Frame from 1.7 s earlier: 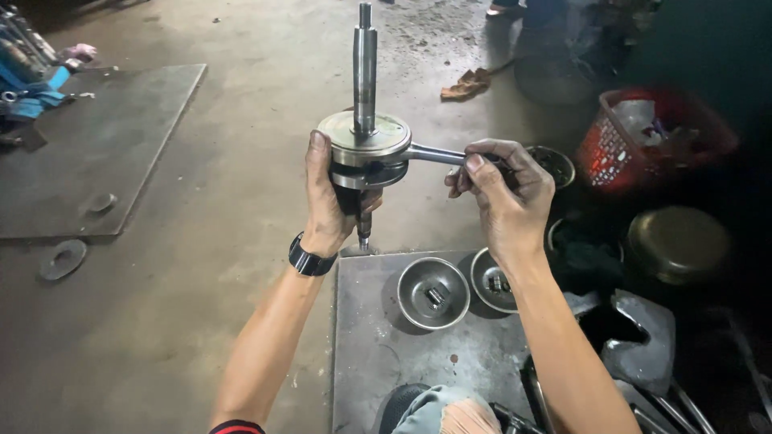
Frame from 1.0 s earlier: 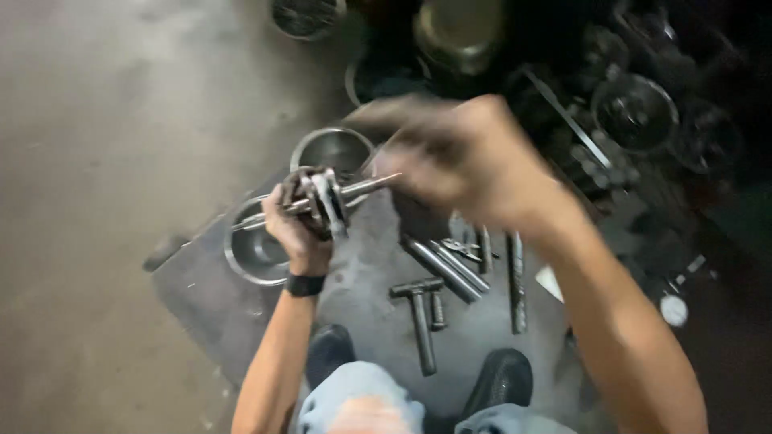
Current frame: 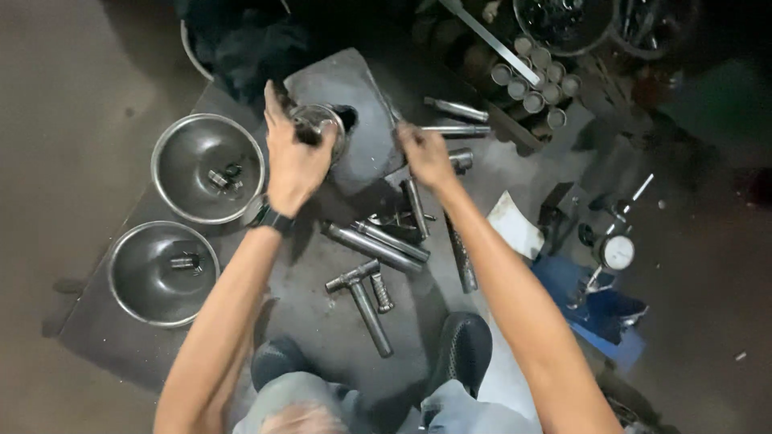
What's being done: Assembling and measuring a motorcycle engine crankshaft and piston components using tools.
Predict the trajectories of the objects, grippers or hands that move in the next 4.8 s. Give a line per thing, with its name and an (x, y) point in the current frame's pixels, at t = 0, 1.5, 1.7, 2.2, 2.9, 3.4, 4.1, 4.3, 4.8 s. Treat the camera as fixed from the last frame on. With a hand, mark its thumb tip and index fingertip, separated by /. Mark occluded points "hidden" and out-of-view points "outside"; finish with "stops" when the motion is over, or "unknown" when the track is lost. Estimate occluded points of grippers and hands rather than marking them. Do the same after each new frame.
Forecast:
crankshaft with connecting rod: (314, 130) (308, 132) (312, 133) (316, 136) (299, 140) (312, 138) (315, 146) (320, 136) (277, 161)
large steel hammer: (456, 223) (447, 194) (451, 193) (345, 124) (425, 160) (459, 176) (437, 207) stops
steel punch with flared head: (417, 207) (322, 98) (319, 96) (331, 114) (332, 114) (311, 100) (308, 108) (387, 73) (416, 201)
left hand: (330, 127)/(271, 78) (331, 125)/(321, 103) (332, 124)/(319, 102) (336, 135)/(326, 116) (331, 137)/(320, 112) (333, 132)/(325, 117) (330, 146)/(325, 124) (343, 128)/(280, 75) (236, 141)/(262, 135)
right hand: (406, 126)/(407, 129) (441, 208)/(460, 207) (450, 207)/(462, 208) (375, 160)/(372, 118) (452, 156)/(455, 134) (446, 198)/(450, 196) (332, 143)/(330, 86) (387, 100)/(383, 62) (421, 210)/(425, 191)

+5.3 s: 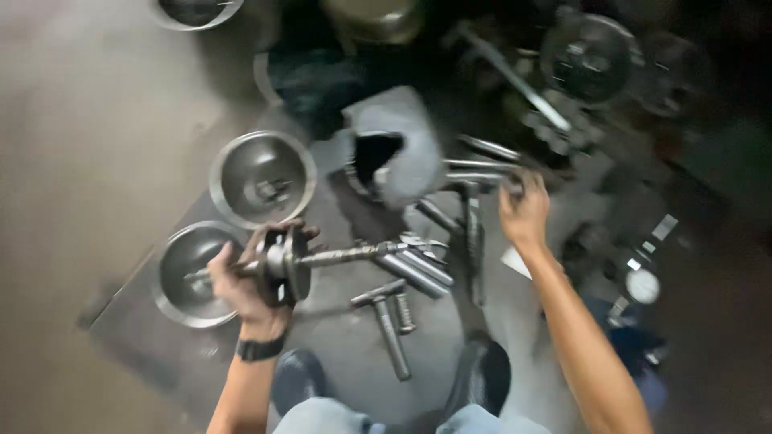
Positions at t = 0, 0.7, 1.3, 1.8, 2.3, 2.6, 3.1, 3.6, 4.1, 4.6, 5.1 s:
crankshaft with connecting rod: (280, 264) (308, 289) (331, 283) (332, 300) (338, 302) (342, 301) (339, 299) (325, 299) (322, 280) (197, 311) (221, 338)
steel support stand with notched plate: (393, 147) (393, 147) (393, 147) (393, 147) (393, 147) (393, 147) (393, 147) (393, 147) (393, 147) (393, 147) (395, 121)
vernier caliper: (513, 77) (504, 75) (518, 166) (401, 267) (408, 262) (411, 260) (504, 116) (512, 51) (479, 80) stops
left hand: (227, 245)/(283, 223) (285, 241)/(323, 231) (275, 258)/(330, 242) (258, 273)/(321, 264) (262, 273)/(331, 257) (263, 273)/(331, 255) (274, 266)/(339, 254) (267, 289)/(314, 263) (265, 268)/(310, 246) (137, 326)/(180, 272) (165, 351)/(208, 307)
right hand: (504, 185)/(512, 166) (525, 105)/(531, 90) (518, 198)/(527, 177) (402, 279)/(393, 233) (400, 278)/(418, 260) (401, 276)/(422, 261) (495, 166)/(509, 126) (513, 70)/(519, 54) (548, 77)/(551, 79) (348, 210)/(366, 190) (434, 97)/(432, 102)

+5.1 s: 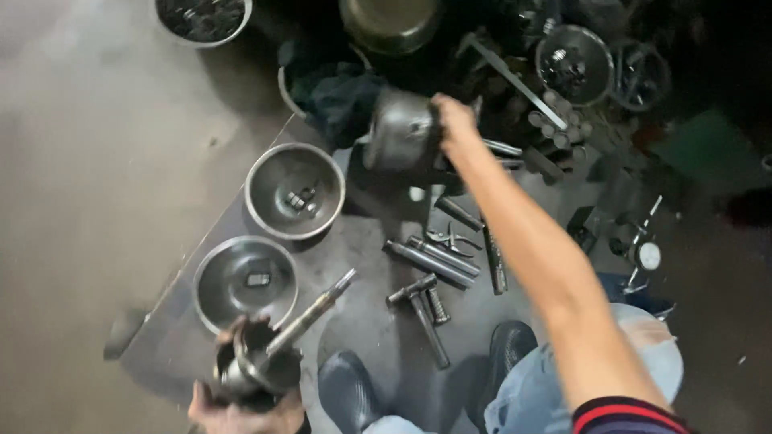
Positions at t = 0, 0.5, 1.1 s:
crankshaft with connecting rod: (257, 359) (264, 318) (323, 248)
left hand: (201, 380)/(239, 329) (218, 338)/(240, 289) (323, 278)/(286, 239)
right hand: (431, 107)/(428, 113) (443, 176)/(435, 180) (378, 241)/(371, 249)

